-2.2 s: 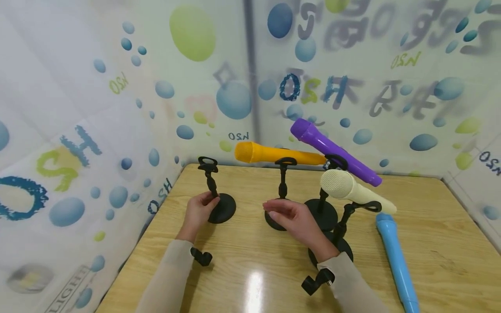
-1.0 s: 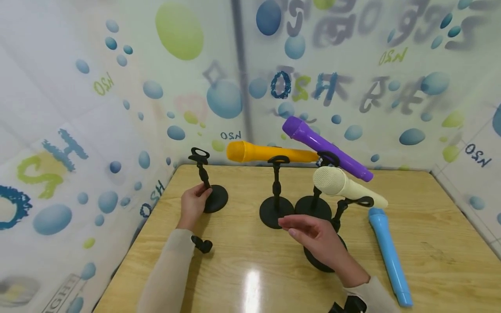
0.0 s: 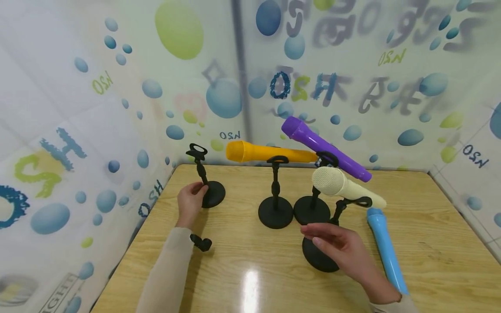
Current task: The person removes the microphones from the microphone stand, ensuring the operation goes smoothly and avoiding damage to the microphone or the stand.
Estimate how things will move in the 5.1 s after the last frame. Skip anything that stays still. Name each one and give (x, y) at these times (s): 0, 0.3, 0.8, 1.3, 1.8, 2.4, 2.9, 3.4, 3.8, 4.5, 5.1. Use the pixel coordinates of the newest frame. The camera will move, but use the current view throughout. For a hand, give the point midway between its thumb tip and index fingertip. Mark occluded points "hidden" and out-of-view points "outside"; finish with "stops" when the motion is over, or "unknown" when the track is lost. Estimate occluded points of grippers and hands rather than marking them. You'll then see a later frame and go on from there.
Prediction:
black microphone stand: (334, 223) (334, 223) (334, 223) (334, 223) (334, 223) (334, 223) (334, 228) (332, 229) (327, 232) (321, 236) (318, 237)
cream toy microphone: (347, 189) (347, 189) (347, 189) (347, 189) (347, 189) (347, 189) (347, 189) (346, 189) (340, 192) (332, 196) (331, 199)
left hand: (200, 184) (200, 187) (229, 202) (266, 221) (295, 232) (316, 233) (328, 238) (329, 238) (324, 240) (317, 243) (315, 244)
right hand: (306, 232) (319, 236) (344, 242) (365, 240) (377, 240) (389, 243) (395, 244) (398, 240) (397, 233) (386, 217) (371, 206)

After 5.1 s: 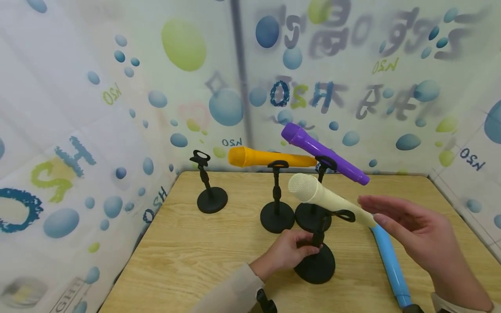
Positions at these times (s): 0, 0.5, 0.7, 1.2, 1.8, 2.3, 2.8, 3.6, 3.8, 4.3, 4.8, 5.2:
black microphone stand: (318, 238) (317, 239) (318, 239) (317, 240) (313, 241) (311, 242) stops
cream toy microphone: (330, 200) (328, 200) (328, 200) (328, 200) (322, 202) (319, 203) (314, 203) (312, 203) (312, 203) stops
left hand: (316, 247) (316, 248) (316, 247) (315, 248) (312, 250) (310, 251) stops
right hand: (368, 207) (358, 203) (355, 203) (346, 198) (330, 197) (319, 199) (308, 203) (305, 204) (306, 203) (306, 204) (305, 203) (301, 202)

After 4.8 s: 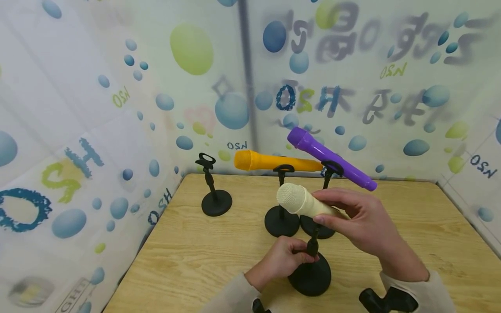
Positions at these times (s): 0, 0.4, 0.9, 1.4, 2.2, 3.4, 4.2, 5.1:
cream toy microphone: (316, 208) (314, 207) (308, 204) (304, 202) (293, 196) (281, 192) (275, 191) (268, 188)
right hand: (311, 208) (308, 207) (301, 202) (296, 199) (284, 194) (271, 190) (263, 190) (256, 186)

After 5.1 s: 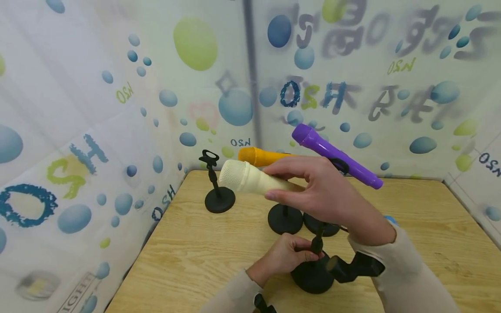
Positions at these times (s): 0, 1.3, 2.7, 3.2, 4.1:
cream toy microphone: (272, 186) (327, 189) (372, 219) (383, 232) (407, 256)
right hand: (260, 184) (313, 185) (354, 204) (363, 214) (391, 228)

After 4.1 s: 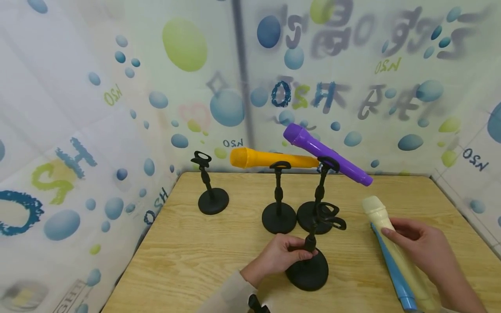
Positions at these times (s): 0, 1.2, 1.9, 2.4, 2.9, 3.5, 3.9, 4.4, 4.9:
cream toy microphone: (397, 250) (420, 261) (415, 263) (412, 262) stops
left hand: (311, 253) (311, 252) (311, 253) (311, 253) (311, 253) (309, 252) (306, 252) (303, 250) (301, 250)
right hand: (381, 224) (413, 236) (410, 240) (407, 240) (407, 242) (408, 234) (390, 231) (362, 228) (336, 228)

